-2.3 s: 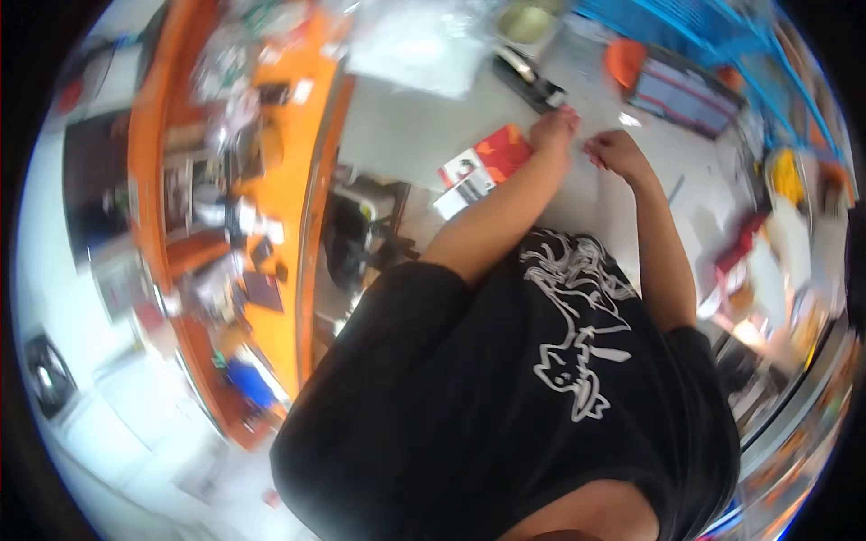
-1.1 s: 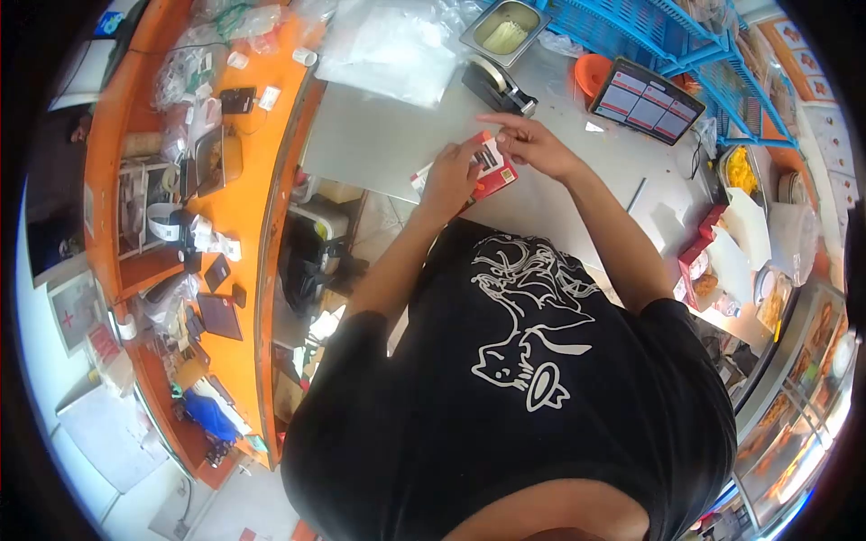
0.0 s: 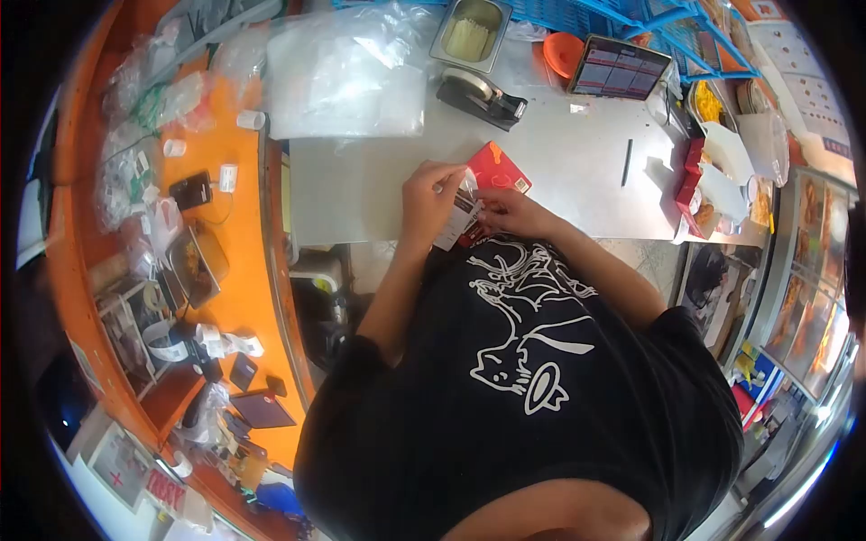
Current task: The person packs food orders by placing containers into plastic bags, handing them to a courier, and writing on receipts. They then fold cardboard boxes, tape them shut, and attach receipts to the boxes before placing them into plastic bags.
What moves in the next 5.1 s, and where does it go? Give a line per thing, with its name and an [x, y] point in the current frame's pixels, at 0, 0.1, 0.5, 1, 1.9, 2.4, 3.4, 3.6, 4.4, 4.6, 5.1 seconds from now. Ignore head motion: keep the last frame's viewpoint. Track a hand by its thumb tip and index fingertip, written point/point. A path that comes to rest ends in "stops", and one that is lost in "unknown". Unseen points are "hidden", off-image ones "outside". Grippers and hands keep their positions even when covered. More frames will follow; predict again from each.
red food box: [495, 183] [493, 182] [497, 188] [491, 182] [492, 182] [488, 184] [495, 183] [496, 184] [498, 194] [489, 196] [453, 167]
white receipt with pointed torn end: [459, 216] [464, 206] [480, 195] [460, 207] [467, 201] [468, 202] [492, 183] [493, 184] [495, 188] [483, 188] [420, 170]
left hand: [462, 174]/[463, 166] [464, 175]/[464, 169] [477, 164]/[475, 157] [451, 174]/[451, 166] [463, 201]/[451, 200] [453, 182]/[446, 168] [478, 172]/[468, 160] [481, 178]/[469, 160] [488, 193]/[507, 152] [485, 181]/[485, 154] [582, 211]/[583, 192]
right hand: [479, 218]/[464, 197] [489, 210]/[475, 182] [510, 203]/[511, 177] [484, 215]/[501, 212] [493, 201]/[492, 205] [481, 170]/[479, 175] [522, 176]/[520, 181] [521, 181]/[519, 186] [522, 198]/[533, 179] [518, 199]/[529, 175] [673, 207]/[683, 204]

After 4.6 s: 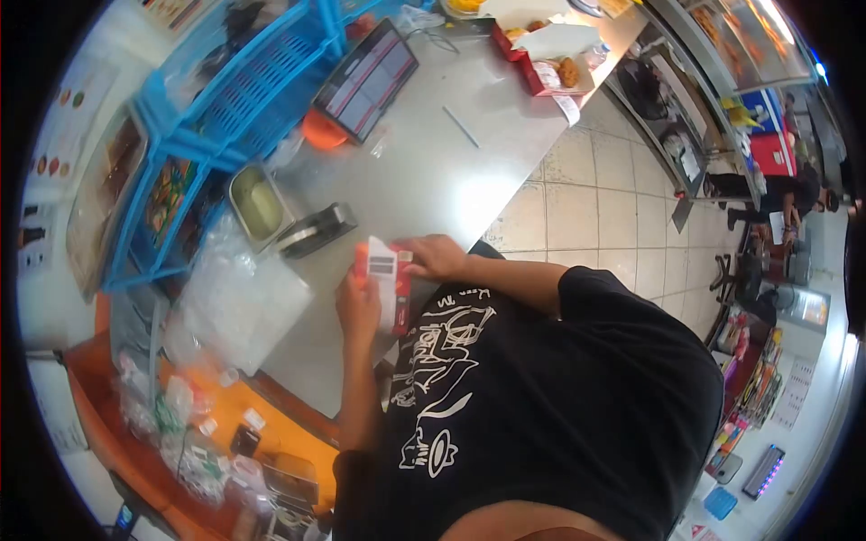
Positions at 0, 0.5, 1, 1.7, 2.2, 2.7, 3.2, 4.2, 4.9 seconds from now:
red food box: [387, 287] [343, 307] stops
white receipt with pointed torn end: [382, 281] [334, 318] stops
long white receipt: [568, 110] [568, 110] [571, 104] [530, 143] [414, 179] stops
light blue pen: [461, 127] [461, 127] [461, 127] [469, 97] [472, 151] [436, 168] [445, 174] [449, 185] [454, 188]
cream and red chicken box: [556, 68] [556, 68] [536, 77] [515, 80] stops
left hand: [372, 283]/[354, 265] [440, 237]/[425, 224] [535, 121]/[547, 109] [536, 184]/[537, 153] [426, 193]/[396, 163] [434, 201]/[396, 161] unknown
right hand: [403, 270]/[394, 242] [525, 112]/[531, 99] [526, 101]/[524, 96] [469, 131]/[469, 128] [460, 160]/[462, 156] [421, 173]/[426, 170] [426, 177]/[433, 173] [431, 187]/[439, 183] [434, 190]/[441, 186]

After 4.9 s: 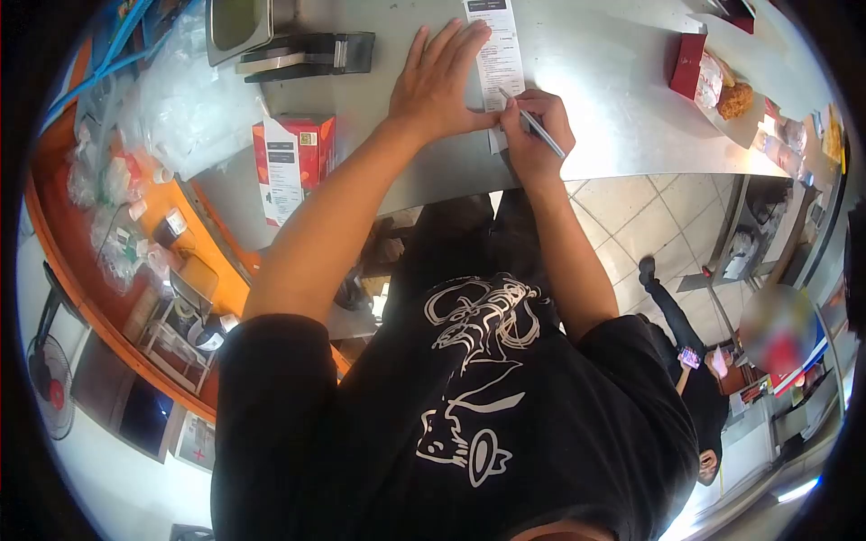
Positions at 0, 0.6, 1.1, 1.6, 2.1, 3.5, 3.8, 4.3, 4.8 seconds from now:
long white receipt: [498, 64] [489, 54] [431, 14] stops
light blue pen: [536, 127] hidden hidden hidden hidden [404, 82] stops
cream and red chicken box: [714, 81] [714, 81] [714, 81] [679, 97] [622, 76] [633, 90] [640, 94] [566, 99] [537, 113]
cream and red chicken box: [735, 11] [758, 28] [782, 51] [777, 69] stops
left hand: [497, 112]/[487, 30] [502, 110]/[498, 46] [710, 73]/[726, 29] [686, 103]/[666, 59] [574, 52]/[558, 47] [630, 157]/[661, 128] [625, 163]/[655, 132] [570, 156]/[593, 140] [562, 150]/[588, 131]
right hand: [508, 101]/[522, 105] [528, 89]/[555, 67] unknown

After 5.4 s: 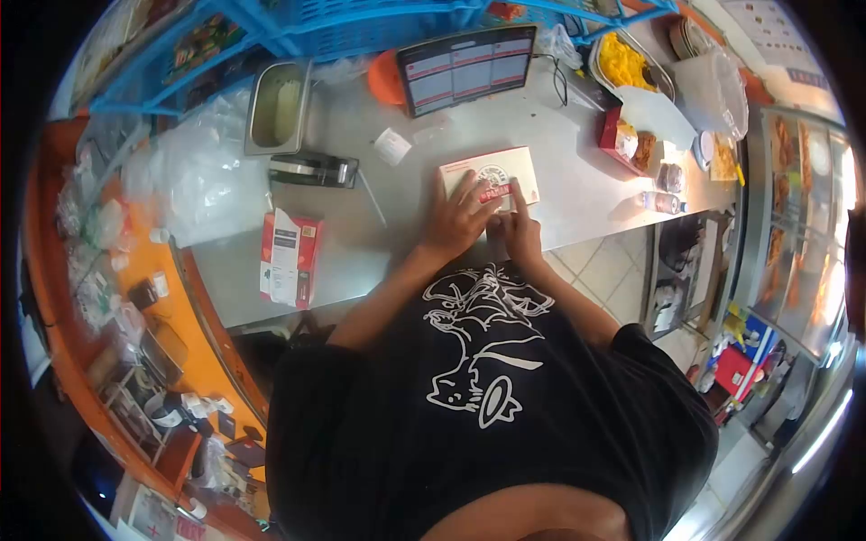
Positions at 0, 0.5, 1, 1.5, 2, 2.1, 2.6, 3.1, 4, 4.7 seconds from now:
cream and red chicken box: [490, 183] [471, 160] [462, 165] stops
cream and red chicken box: [636, 138] [636, 138] [620, 156] [538, 187] [553, 190] [556, 192] [561, 201] [563, 195] [559, 197] [570, 192]
left hand: [491, 223]/[499, 198] [489, 194]/[472, 165] [606, 161]/[597, 135] [521, 203]/[503, 194] [525, 200]/[516, 196] [526, 202]/[517, 197] [550, 234]/[561, 190] [545, 238]/[571, 190] [555, 238]/[567, 204] [553, 227]/[565, 208]
right hand: [501, 215]/[517, 181] [701, 135]/[700, 128] [621, 176]/[640, 149] [571, 190]/[578, 148] [603, 178]/[583, 173] [603, 179]/[583, 175] [592, 223]/[590, 196] [593, 222]/[594, 199] [582, 223]/[586, 203] [552, 216]/[543, 204]

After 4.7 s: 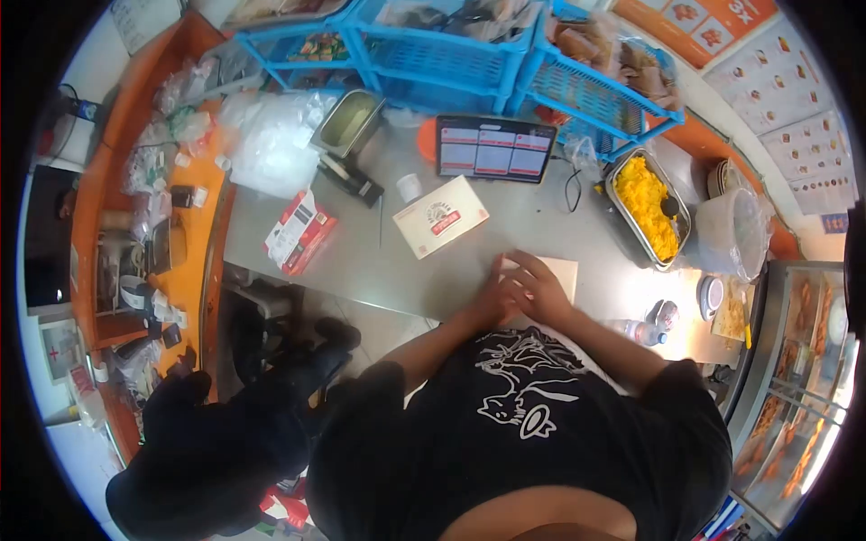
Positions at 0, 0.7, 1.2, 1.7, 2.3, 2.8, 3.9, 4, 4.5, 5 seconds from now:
long white receipt: [409, 187] [409, 187] [409, 187] [409, 187] [409, 187] [422, 189] [473, 217] [474, 225] [470, 203] [449, 244]
cream and red chicken box: [441, 216] [441, 216] [441, 216] [441, 216] [441, 216] [441, 216] [488, 222] [484, 220] [472, 230] [452, 256]
cream and red chicken box: [541, 281] [509, 291] [510, 293] [520, 280] [525, 272] [547, 267] [571, 266] stops
left hand: [517, 311]/[533, 296] [477, 315]/[488, 311] [481, 316]/[492, 314] [499, 297]/[514, 285] [519, 300]/[531, 280] [438, 207]/[436, 184] [486, 208]/[496, 193] [469, 213]/[478, 204] [458, 213]/[465, 192] [428, 262]/[436, 233]
right hand: [507, 286]/[501, 270] [356, 181]/[367, 183] [385, 185]/[396, 178] [476, 207]/[476, 201] [532, 308]/[554, 280] [569, 293]/[582, 264] [568, 264]/[564, 253] [527, 235]/[530, 222] [514, 183]/[506, 191] [481, 246]/[488, 229]

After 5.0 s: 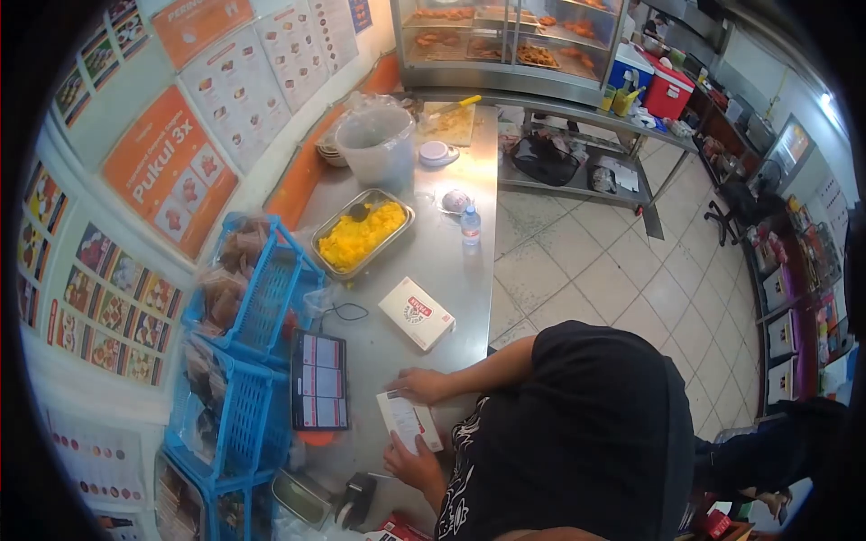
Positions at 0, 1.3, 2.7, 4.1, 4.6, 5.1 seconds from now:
long white receipt: [403, 422] hidden [409, 453] [420, 414] [431, 435] [426, 430]
cream and red chicken box: [410, 422] [419, 452] [424, 424] [424, 420] [435, 429] [426, 431]
left hand: [417, 441]/[391, 436] [441, 420]/[416, 411] [446, 434]/[427, 421] [426, 441]/[407, 421] [443, 454]/[416, 456] [436, 454]/[411, 453]
right hand: [401, 397]/[386, 391] [342, 482]/[334, 470] [351, 450]/[351, 445] [421, 386]/[407, 373] [353, 498]/[357, 487] [347, 464]/[345, 456]

